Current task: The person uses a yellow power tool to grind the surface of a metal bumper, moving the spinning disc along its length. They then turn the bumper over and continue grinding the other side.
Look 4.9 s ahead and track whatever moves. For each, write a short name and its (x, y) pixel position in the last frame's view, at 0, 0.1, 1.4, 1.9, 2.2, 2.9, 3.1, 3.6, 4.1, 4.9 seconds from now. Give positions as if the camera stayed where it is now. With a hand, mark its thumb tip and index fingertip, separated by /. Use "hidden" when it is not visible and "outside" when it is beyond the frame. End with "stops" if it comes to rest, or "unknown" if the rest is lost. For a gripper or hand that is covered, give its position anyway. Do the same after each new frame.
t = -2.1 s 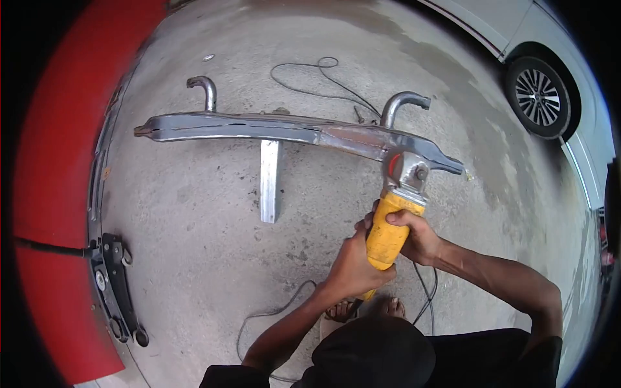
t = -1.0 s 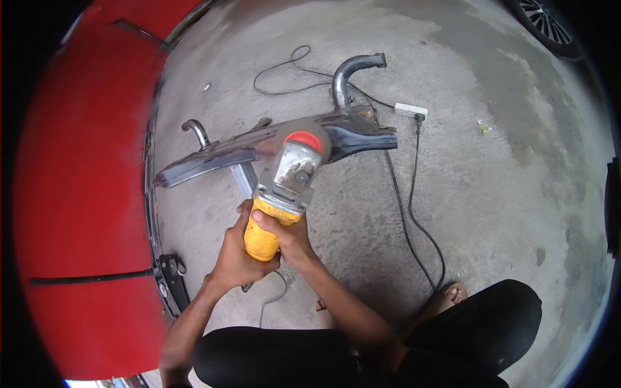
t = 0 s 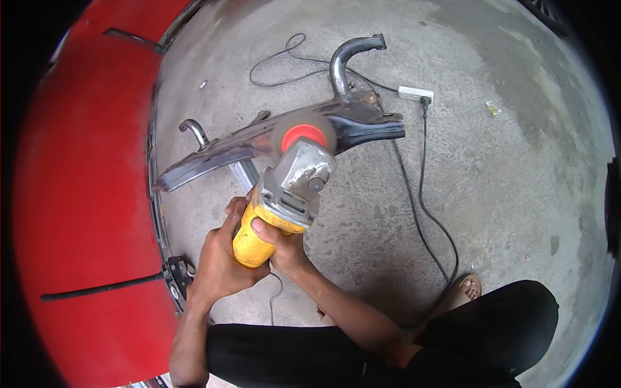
yellow angle grinder: (284, 204) (285, 203) (292, 200) (295, 200) (297, 198) (299, 199) (299, 200) (292, 202) (282, 202) (294, 202)
left hand: (265, 263)/(250, 208) (269, 263)/(256, 209) (275, 260)/(262, 207) (275, 261)/(266, 206) (277, 260)/(267, 205) (278, 262)/(268, 204) (278, 263)/(268, 204) (274, 263)/(264, 207) (269, 265)/(257, 210) (274, 265)/(264, 207)
right hand: (249, 225)/(248, 203) (252, 225)/(250, 203) (256, 223)/(258, 198) (259, 223)/(259, 198) (260, 221)/(261, 194) (268, 222)/(264, 193) (268, 222)/(264, 194) (260, 223)/(260, 195) (248, 224)/(248, 200) (260, 221)/(259, 194)

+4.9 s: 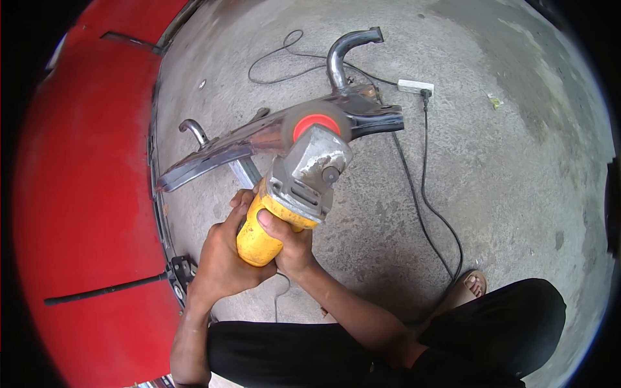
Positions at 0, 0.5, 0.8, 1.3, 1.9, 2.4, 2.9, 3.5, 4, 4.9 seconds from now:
yellow angle grinder: (292, 198) (294, 195) (291, 193) (286, 192) (271, 194) (266, 197) (270, 204) (272, 199) (272, 199) (277, 199)
left hand: (274, 262)/(262, 203) (277, 260)/(268, 201) (276, 261)/(263, 204) (275, 262)/(261, 207) (273, 266)/(260, 212) (270, 269)/(257, 218) (269, 276)/(257, 225) (271, 273)/(259, 221) stops
right hand: (257, 218)/(256, 190) (259, 217)/(260, 190) (255, 215)/(254, 189) (250, 214)/(250, 188) (236, 211)/(241, 191) (232, 215)/(236, 197) (235, 219)/(239, 202) stops

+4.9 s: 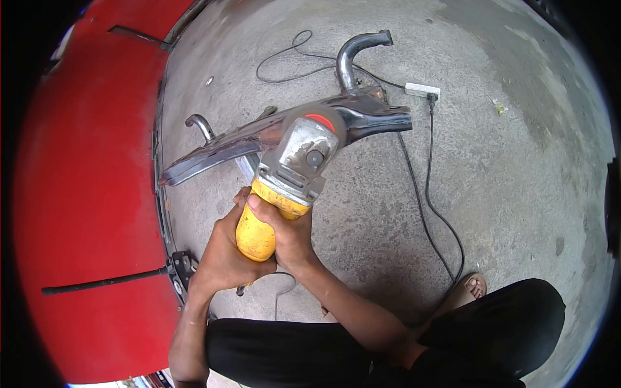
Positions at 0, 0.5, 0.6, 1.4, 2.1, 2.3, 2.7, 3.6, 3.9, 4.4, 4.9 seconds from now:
yellow angle grinder: (285, 188) (286, 188) (285, 190) (271, 193) (260, 189) (258, 185) (265, 188) (267, 189) (267, 188) (263, 188) (261, 184)

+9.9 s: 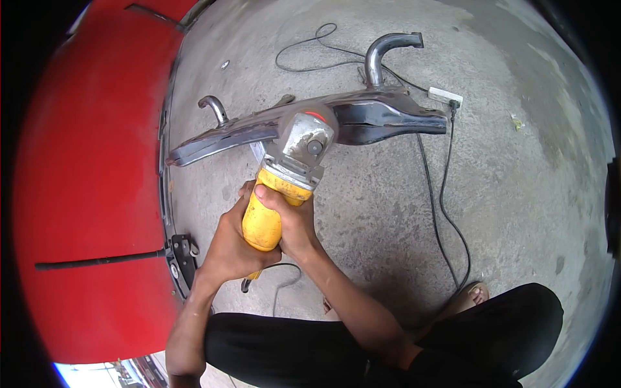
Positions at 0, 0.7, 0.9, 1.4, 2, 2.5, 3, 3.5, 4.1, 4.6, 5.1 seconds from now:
yellow angle grinder: (287, 178) (285, 176) (288, 180) (286, 179) (288, 182) (286, 181) (289, 183) (292, 184) (287, 175) (287, 171) (285, 160)
right hand: (255, 191)/(257, 174) (254, 191)/(256, 176) (255, 190)/(258, 173) (254, 190)/(256, 175) (255, 193)/(258, 175) (255, 190)/(255, 181) (259, 196)/(260, 179) (259, 198)/(260, 178) (254, 187)/(254, 178) (252, 186)/(254, 171) (253, 178)/(255, 162)

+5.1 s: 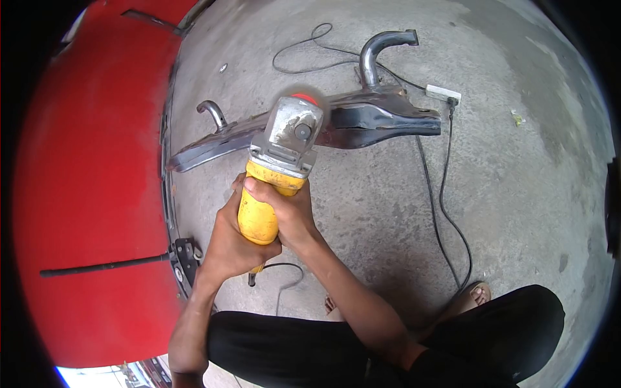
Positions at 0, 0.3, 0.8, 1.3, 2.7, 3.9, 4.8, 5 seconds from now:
yellow angle grinder: (278, 167) (279, 178) (280, 181) (280, 178) (278, 175) (277, 189) (293, 185) (288, 181)
right hand: (246, 186)/(249, 170) (246, 194)/(250, 176) (247, 195)/(249, 180) (248, 193)/(250, 179) (245, 191)/(249, 177) (247, 198)/(249, 187) (254, 198)/(259, 176) (255, 199)/(258, 177)

